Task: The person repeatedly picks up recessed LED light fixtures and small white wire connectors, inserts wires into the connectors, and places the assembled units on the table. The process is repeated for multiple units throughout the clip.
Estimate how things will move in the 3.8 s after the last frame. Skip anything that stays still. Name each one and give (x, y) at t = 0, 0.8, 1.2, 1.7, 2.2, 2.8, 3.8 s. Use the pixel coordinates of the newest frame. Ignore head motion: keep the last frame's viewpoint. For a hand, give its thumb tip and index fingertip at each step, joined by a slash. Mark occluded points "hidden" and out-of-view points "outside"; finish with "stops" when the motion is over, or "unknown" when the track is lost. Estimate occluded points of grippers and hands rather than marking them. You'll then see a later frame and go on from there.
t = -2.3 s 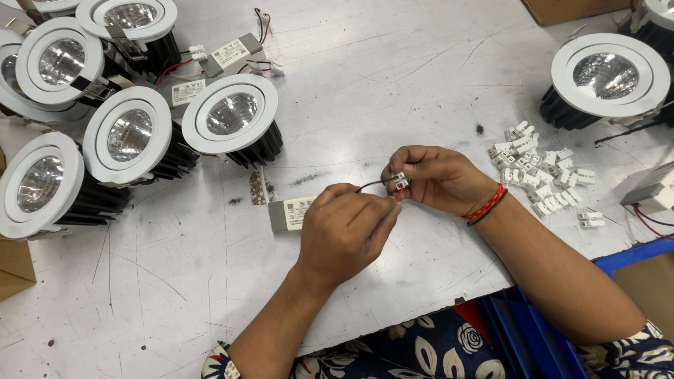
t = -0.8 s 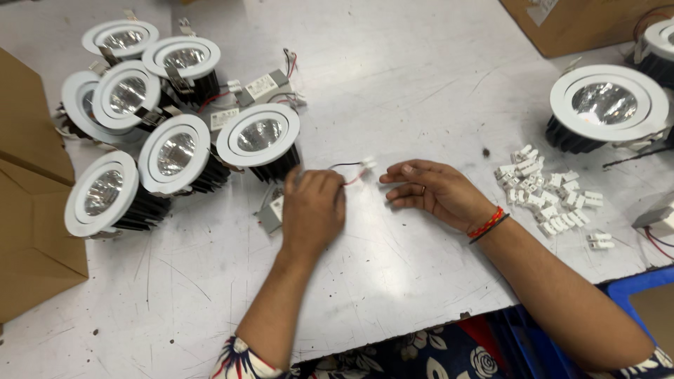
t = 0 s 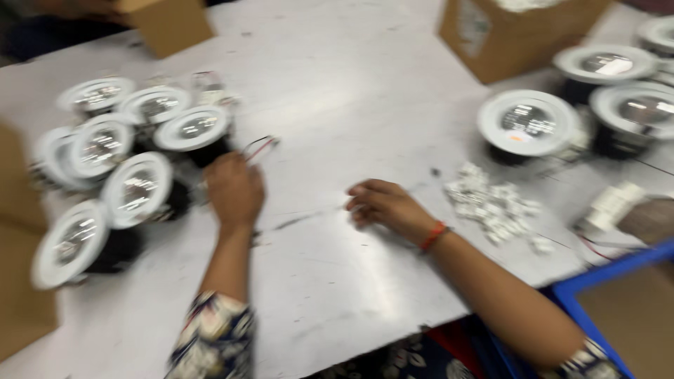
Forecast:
small white wire connector: (274, 141) (290, 159) stops
round white recessed LED light with black base: (526, 127) (517, 113) (434, 118) (278, 193) (255, 189) (255, 180) (255, 180)
grey and white LED driver with wires: hidden hidden (510, 142) (342, 161) (346, 185) (321, 218) (329, 223)
left hand: (255, 166)/(246, 156) (342, 254)/(339, 240) (334, 243)/(325, 215) (309, 235)/(240, 185) (274, 218)/(241, 203) (317, 235)/(307, 212) (316, 235)/(309, 208)
right hand: (358, 190)/(348, 194) (495, 111)/(516, 118) (406, 124)/(429, 130) (279, 211)/(273, 185) (349, 206)/(344, 173) (324, 233)/(315, 211) (320, 223)/(319, 206)

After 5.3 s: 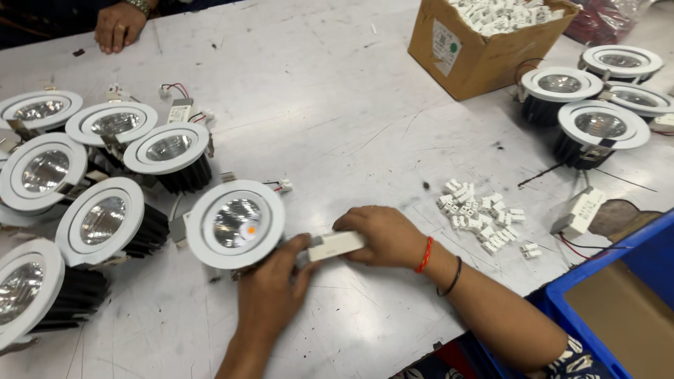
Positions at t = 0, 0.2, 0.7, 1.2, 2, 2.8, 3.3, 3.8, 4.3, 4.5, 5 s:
round white recessed LED light with black base: (237, 225) (222, 219) (216, 210) stops
grey and white LED driver with wires: (336, 245) (329, 245) (312, 257) (316, 262) (296, 271) (257, 280) (254, 281) stops
small white wire connector: hidden hidden hidden hidden hidden (430, 198) (403, 197) (349, 239) (346, 250) stops
left hand: (315, 265)/(306, 239) (313, 263)/(297, 240) (308, 272)/(307, 234) (313, 276)/(305, 242) (340, 275)/(302, 235) (340, 268)/(334, 261) (332, 264)/(329, 256) (333, 264)/(330, 260) (333, 264)/(330, 261) (335, 265)/(332, 262) (338, 267)/(334, 259)
right hand: (341, 258)/(336, 231) (343, 256)/(334, 230) (354, 253)/(344, 238) (347, 259)/(345, 266) (349, 238)/(354, 251) (430, 208)/(430, 182) (400, 205)/(402, 188) (357, 238)/(342, 232) (353, 241)/(342, 242) (353, 244)/(343, 243) (348, 250)/(357, 235)

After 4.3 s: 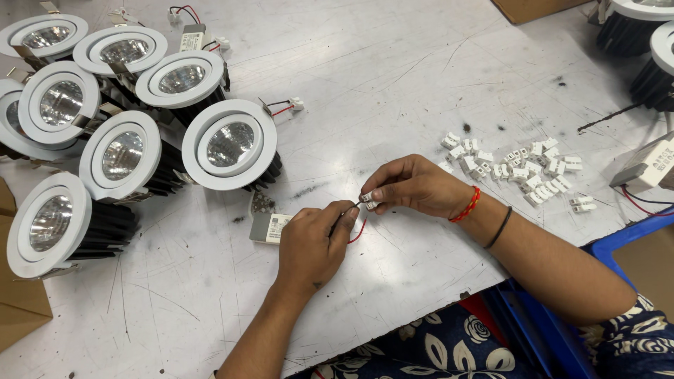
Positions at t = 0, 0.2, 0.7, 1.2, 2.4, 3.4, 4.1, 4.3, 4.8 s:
grey and white LED driver with wires: (272, 228) (272, 228) (271, 227) (275, 228) (284, 225) (290, 217) (286, 216) (286, 217) (278, 217)
left hand: (356, 213)/(353, 209) (358, 214)/(355, 211) (361, 216)/(357, 208) (372, 236)/(360, 219) (360, 218)/(362, 202) stops
right hand: (378, 191)/(366, 191) (377, 193)/(367, 192) (373, 200)/(383, 184) (371, 190)/(367, 187) (373, 193)/(362, 194) (382, 192)/(365, 182) (377, 203)/(363, 194) (374, 205)/(361, 197) (368, 212)/(357, 202)

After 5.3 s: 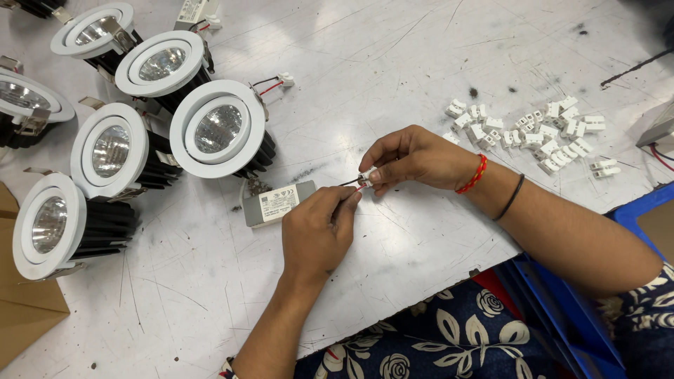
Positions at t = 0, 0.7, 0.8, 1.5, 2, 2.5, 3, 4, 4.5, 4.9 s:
round white recessed LED light with black base: (220, 132) (220, 132) (220, 132) (220, 132) (220, 132) (220, 132) (220, 132) (206, 100) (150, 70) (154, 73)
grey and white LED driver with wires: (279, 203) (265, 206) (266, 206) (296, 196) (295, 196) (265, 208) (261, 208) (255, 155) (206, 121) (196, 155)
small white wire connector: (368, 178) (366, 176) (368, 175) (383, 174) (381, 177) (383, 180) (384, 182) (312, 109) (247, 75) (274, 129)
left hand: (357, 194)/(352, 192) (340, 192)/(318, 207) (343, 193)/(321, 208) (341, 205)/(315, 182) (341, 203)/(321, 174) (351, 200)/(345, 195) (345, 198)/(335, 195) (289, 146)/(263, 143) (230, 111)/(208, 101) (352, 194)/(342, 175)
right hand: (375, 176)/(362, 172) (377, 149)/(376, 142) (376, 152)/(375, 148) (381, 185)/(378, 170) (381, 189)/(383, 176) (383, 192)/(383, 179) (385, 195)/(383, 180) (386, 187)/(383, 173) (383, 191)/(382, 176) (376, 175)/(378, 163)

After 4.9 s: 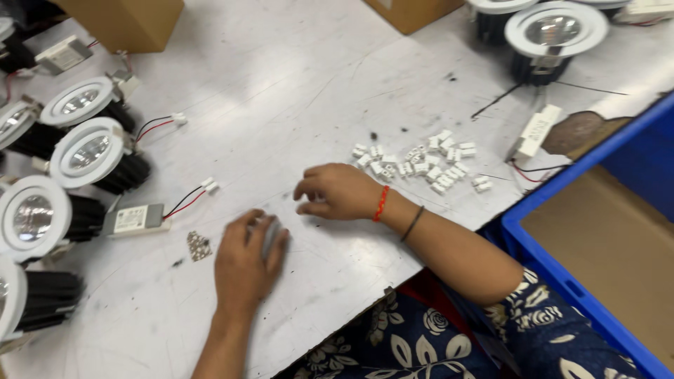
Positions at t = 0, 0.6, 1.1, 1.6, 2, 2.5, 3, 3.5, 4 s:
round white recessed LED light with black base: (553, 37) (545, 31) (529, 32) (378, 50) (248, 108) (193, 202) (130, 212) (127, 220) (127, 220)
grey and white LED driver with wires: (535, 134) (535, 134) (540, 135) (472, 164) (342, 94) (289, 155) (270, 233) (285, 234) (243, 258)
left hand: (282, 233)/(270, 218) (289, 236)/(280, 226) (289, 239)/(280, 230) (283, 239)/(273, 228) (270, 231)/(215, 194) (229, 224)/(192, 225) (162, 228)/(120, 231) (290, 248)/(268, 211) (286, 247)/(286, 233)
right hand: (301, 212)/(303, 202) (511, 75)/(527, 39) (533, 43)/(541, 30) (381, 67)/(387, 49) (262, 139)/(264, 120) (266, 202)/(237, 161) (260, 234)/(270, 219) (310, 244)/(311, 244) (334, 233)/(337, 239)

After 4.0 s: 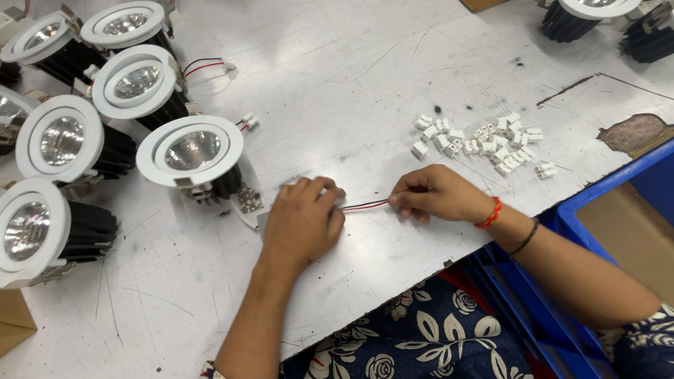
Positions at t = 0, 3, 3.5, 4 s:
right hand: (393, 201)/(391, 208) (323, 165)/(314, 151) unknown

